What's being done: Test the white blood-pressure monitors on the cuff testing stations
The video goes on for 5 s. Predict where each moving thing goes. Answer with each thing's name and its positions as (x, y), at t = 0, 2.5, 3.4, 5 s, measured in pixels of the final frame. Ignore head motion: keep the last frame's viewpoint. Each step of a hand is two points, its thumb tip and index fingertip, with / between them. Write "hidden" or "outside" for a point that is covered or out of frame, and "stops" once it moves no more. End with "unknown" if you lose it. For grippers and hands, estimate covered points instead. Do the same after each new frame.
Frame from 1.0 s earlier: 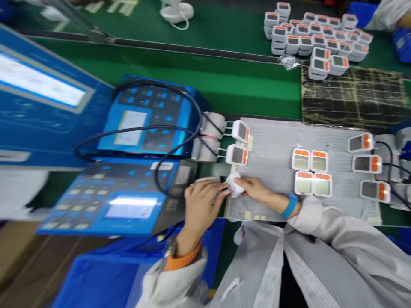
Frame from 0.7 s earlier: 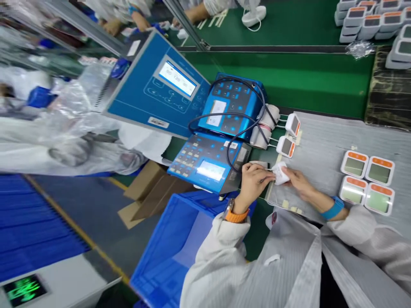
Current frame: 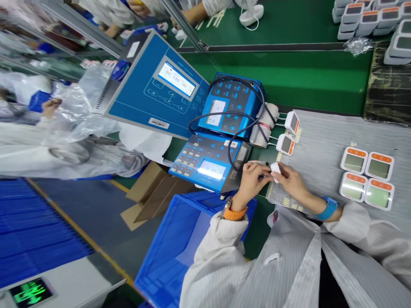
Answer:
left hand: (275, 179)/(273, 171) (342, 118)/(334, 112) (339, 123)/(338, 120) (337, 122)/(340, 122)

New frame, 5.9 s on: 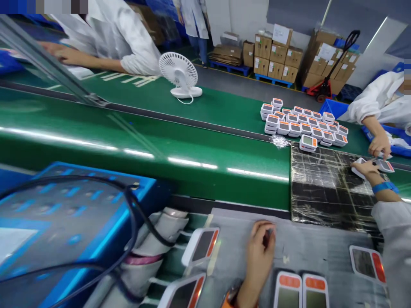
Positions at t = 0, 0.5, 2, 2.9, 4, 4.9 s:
white monitor with orange buttons: (315, 293) (315, 293) (315, 293) (315, 293) (313, 275) (366, 288)
small stack of white monitors: (361, 168) (363, 161) hidden (370, 164) stops
small stack of white monitors: (308, 143) (308, 143) (259, 122) hidden hidden hidden
left hand: (272, 230)/(276, 229) (273, 229)/(275, 229) (285, 240)/(286, 234) (278, 232)/(282, 227) outside outside/(388, 291)
right hand: (349, 161)/(362, 159) (354, 154)/(373, 154) (255, 125)/(256, 122) outside outside outside/(397, 293)

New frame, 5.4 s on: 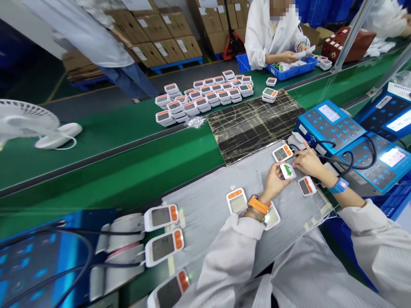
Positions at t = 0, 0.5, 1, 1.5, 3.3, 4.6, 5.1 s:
white monitor with orange buttons: (287, 171) (289, 173) (290, 175) (290, 176) (271, 155) (275, 154) (274, 154)
white monitor with orange buttons: (283, 153) (282, 154) (276, 152) (277, 152) (283, 93) stops
left hand: (295, 181)/(284, 165) (295, 181)/(286, 165) (296, 185)/(289, 168) (296, 186)/(288, 168) (277, 164)/(267, 151) (281, 162)/(272, 149) (283, 161)/(272, 149)
right hand: (294, 165)/(292, 167) (291, 150)/(286, 148) (282, 155)/(279, 148) (287, 148)/(285, 153) unknown

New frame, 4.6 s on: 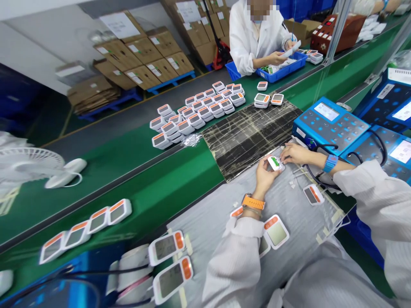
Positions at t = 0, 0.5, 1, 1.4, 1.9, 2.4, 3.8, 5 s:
white monitor with orange buttons: (237, 213) (237, 213) (237, 213) (244, 216) (272, 190) (288, 182) (292, 182) hidden
white monitor with orange buttons: (119, 210) (119, 210) (119, 210) (119, 210) (119, 210) (119, 210) (119, 210) (169, 171)
white monitor with orange buttons: (98, 220) (98, 220) (98, 220) (98, 220) (98, 220) (98, 220) (98, 220) (147, 183)
white monitor with orange buttons: (77, 234) (77, 234) (77, 234) (77, 234) (77, 234) (77, 234) (77, 234) (107, 198)
white monitor with orange buttons: (53, 246) (53, 246) (53, 246) (53, 246) (53, 246) (53, 246) (53, 246) (74, 214)
left hand: (283, 171)/(271, 157) (284, 170)/(271, 157) (288, 165)/(275, 152) (253, 213)/(236, 210) (276, 200)/(271, 178) (296, 191)/(283, 176) (299, 191)/(287, 176) (184, 178)/(162, 163)
right hand: (283, 162)/(281, 164) (283, 162)/(282, 165) (286, 161)/(284, 165) (287, 162)/(284, 163) (272, 185)/(269, 185) (297, 172)/(295, 174) (299, 178)/(299, 181) (189, 177)/(187, 167)

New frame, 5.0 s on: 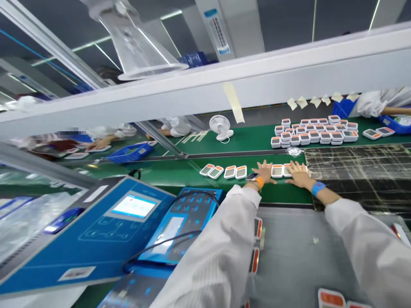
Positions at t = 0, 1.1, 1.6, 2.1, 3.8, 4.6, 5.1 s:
white monitor with orange buttons: (332, 299) outside outside outside stops
white monitor with orange buttons: (288, 170) outside stops
white monitor with orange buttons: (277, 171) outside stops
white monitor with orange buttons: (266, 170) (310, 302) (334, 297) stops
white monitor with orange buttons: (256, 171) (287, 291) (288, 297) stops
white monitor with orange buttons: (241, 172) (241, 172) (241, 172) hidden (345, 261) (353, 268) (353, 268)
white monitor with orange buttons: (230, 172) (230, 172) (257, 172) hidden (325, 258) (328, 260) (328, 260)
white monitor with orange buttons: (216, 172) (216, 172) (216, 172) hidden hidden (304, 254) (304, 254)
white monitor with orange buttons: (207, 169) (207, 169) (207, 169) hidden hidden (285, 249) (285, 249)
left hand: (289, 180)/(279, 160) outside/(305, 278) (274, 187)/(258, 175) unknown
right hand: (287, 179)/(288, 171) outside outside outside (326, 281)/(318, 252) outside outside

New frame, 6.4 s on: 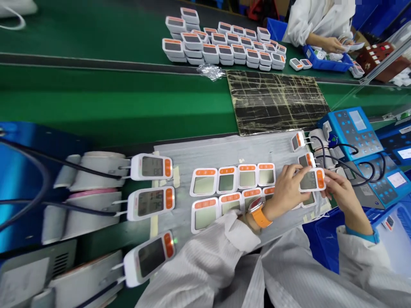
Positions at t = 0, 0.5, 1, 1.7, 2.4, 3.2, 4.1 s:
white monitor with orange buttons: (312, 180) (299, 114) (300, 86) (300, 86) (300, 86) (300, 86) hidden
white monitor with orange buttons: (226, 180) (228, 179) (260, 182) (311, 185) (309, 186) (310, 186) (313, 188)
left hand: (309, 191)/(312, 167) (230, 196)/(229, 164) (249, 192)/(265, 168) (317, 197)/(316, 176) (315, 197)/(316, 178) (314, 197)/(315, 179) (317, 195)/(321, 179)
right hand: (323, 177)/(316, 173) (306, 111)/(306, 112) (262, 173)/(262, 172) (321, 186)/(314, 179) (320, 182)/(314, 182) unknown

